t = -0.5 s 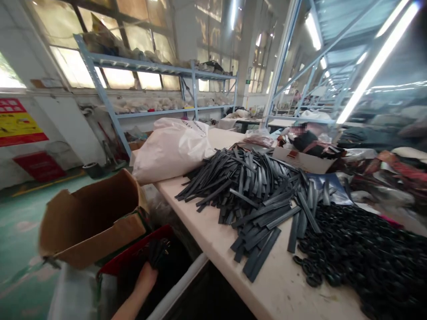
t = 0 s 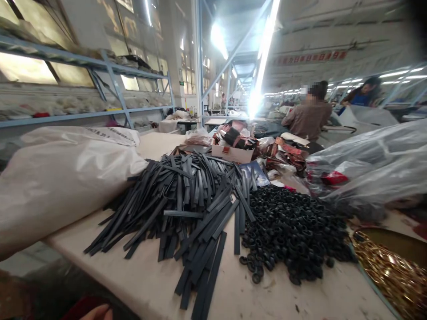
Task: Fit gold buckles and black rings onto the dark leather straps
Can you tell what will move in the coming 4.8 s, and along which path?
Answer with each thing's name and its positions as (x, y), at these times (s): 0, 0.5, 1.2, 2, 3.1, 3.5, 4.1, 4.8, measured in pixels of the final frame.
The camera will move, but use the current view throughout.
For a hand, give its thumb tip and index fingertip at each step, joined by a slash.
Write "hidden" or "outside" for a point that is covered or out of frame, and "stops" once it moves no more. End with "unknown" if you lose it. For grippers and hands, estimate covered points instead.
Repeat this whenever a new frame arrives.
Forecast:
small black ring: hidden hidden (323, 296) outside hidden hidden hidden hidden
gold buckle: hidden hidden hidden hidden hidden (408, 288) outside outside

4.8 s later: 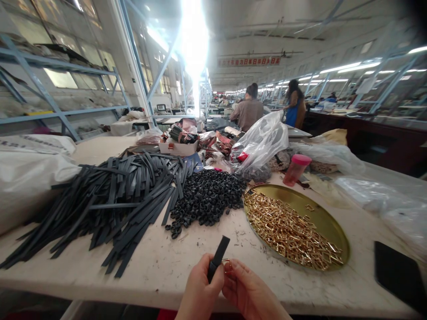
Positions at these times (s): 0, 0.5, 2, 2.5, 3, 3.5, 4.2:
dark leather strap: (216, 261) (223, 273) (231, 284) (218, 238) (214, 239) (218, 272) (218, 274)
gold buckle: (226, 262) (233, 259) (223, 284) hidden hidden hidden (222, 270)
small black ring: hidden hidden hidden (228, 210) (224, 237) (227, 263) hidden
left hand: (223, 264)/(222, 271) (221, 280)/(223, 293) (227, 289)/(222, 299) (221, 243)/(221, 248) (217, 242)/(219, 249) (224, 268)/(225, 279) (221, 275)/(217, 267)
right hand: (231, 263)/(227, 265) (235, 262)/(234, 257) (229, 285)/(235, 290) (228, 214)/(226, 214) (228, 234)/(223, 230) (229, 260)/(227, 263) (228, 270)/(224, 274)

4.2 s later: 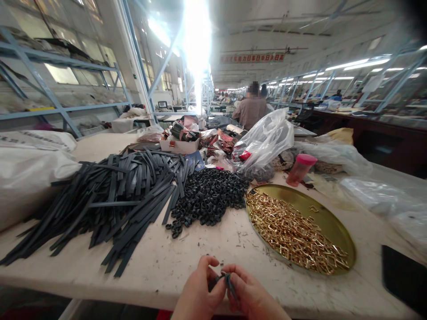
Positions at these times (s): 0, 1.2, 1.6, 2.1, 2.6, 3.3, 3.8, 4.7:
dark leather strap: (220, 279) (228, 308) (232, 313) (212, 270) (222, 260) stops
dark leather strap: hidden hidden hidden (169, 208) (170, 196) (200, 240) (209, 249) (229, 284)
gold buckle: (223, 273) hidden (244, 298) hidden hidden (237, 248) stops
small black ring: hidden hidden hidden hidden hidden (220, 217) (231, 222) (237, 258)
left hand: (223, 278)/(219, 269) outside/(239, 305) (235, 316)/outside (209, 250)/(209, 256) (170, 201)/(167, 199) (205, 245)/(201, 246) (214, 271)/(213, 260) (231, 281)/(236, 291)
right hand: (231, 274)/(226, 278) (234, 310)/(235, 315) (236, 298)/(232, 305) (228, 249)/(227, 256) (232, 247)/(229, 245) (220, 217)/(219, 220) (234, 224)/(235, 226) (240, 258)/(236, 256)

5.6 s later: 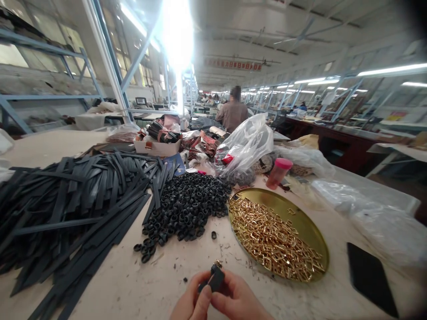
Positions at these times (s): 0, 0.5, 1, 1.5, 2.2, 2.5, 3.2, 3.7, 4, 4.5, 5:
dark leather strap: (213, 283) (209, 289) (204, 296) (201, 298) (204, 318) outside outside (205, 282) (198, 263) (202, 289) (203, 314)
gold buckle: hidden hidden (213, 319) (213, 302) (213, 301) (219, 299) outside hidden hidden hidden (199, 313)
small black ring: (214, 235) (214, 235) (214, 235) (214, 235) (214, 235) (214, 235) (214, 235) (214, 235) (213, 235) (212, 280) (207, 317)
right hand: (213, 285)/(212, 283) (238, 222)/(238, 228) outside (212, 310)/(216, 319) (217, 308)/(216, 293) (218, 308)/(217, 301) outside (214, 255)/(215, 270) (213, 235)/(211, 239) (213, 282)/(212, 276) (222, 299)/(206, 316)

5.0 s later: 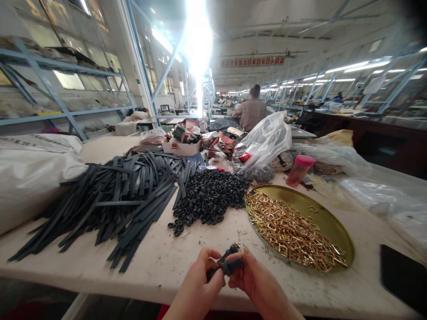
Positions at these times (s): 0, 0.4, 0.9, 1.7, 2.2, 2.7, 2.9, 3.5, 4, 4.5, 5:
dark leather strap: (223, 268) (219, 278) (222, 266) (216, 253) (199, 242) (209, 239) (201, 254) (206, 266) stops
dark leather strap: hidden hidden hidden hidden hidden (174, 194) (163, 214) (211, 262) (203, 258) (219, 264) (220, 259)
gold buckle: (221, 263) (228, 272) (244, 274) hidden hidden hidden hidden hidden hidden hidden hidden
small black ring: hidden hidden hidden hidden hidden hidden hidden hidden (218, 221) (232, 234) (226, 245)
left hand: (221, 271)/(222, 262) (223, 279)/(219, 278) (228, 283)/(228, 277) (221, 275)/(222, 282) (196, 221)/(196, 228) (174, 202)/(171, 200) (164, 210)/(162, 208) (213, 282)/(217, 276) (206, 256)/(212, 251) (223, 263)/(227, 260) (223, 267)/(227, 271)
right hand: (239, 254)/(226, 265) (230, 278)/(225, 282) (231, 270)/(231, 265) (225, 267)/(223, 271) (221, 241)/(222, 248) (223, 244)/(221, 246) (222, 243)/(221, 248) (219, 236)/(221, 248) (219, 223)/(219, 225) (234, 230)/(227, 238) (228, 243)/(222, 244)

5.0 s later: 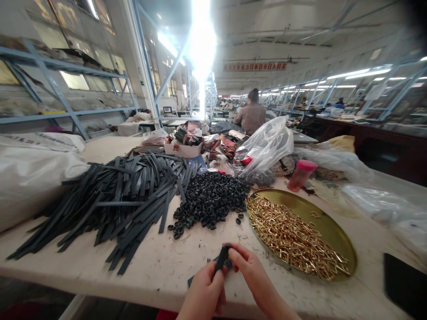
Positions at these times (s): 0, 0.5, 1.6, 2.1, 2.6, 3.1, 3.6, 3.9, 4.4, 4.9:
dark leather strap: (221, 263) (224, 264) (225, 243) (221, 246) (215, 253) (221, 262) (223, 265) (225, 274) (225, 270) (225, 277)
gold buckle: hidden hidden hidden hidden hidden (230, 277) (231, 278) (234, 279) (241, 265) (227, 276)
left hand: (224, 271)/(228, 276) (226, 269)/(231, 280) (226, 243)/(225, 256) (230, 250)/(227, 254) (225, 255)/(219, 268) (232, 272)/(226, 276) (233, 274)/(230, 281) (237, 282)/(237, 287) (227, 275)/(228, 285) (228, 283)/(231, 288)
right hand: (229, 247)/(223, 247) (233, 252)/(230, 249) (250, 209)/(251, 208) (252, 211)/(251, 211) (234, 262)/(222, 264) (235, 280)/(230, 282) (237, 288)/(231, 275) (235, 287)/(231, 263) (240, 268)/(239, 261) (229, 277)/(227, 280)

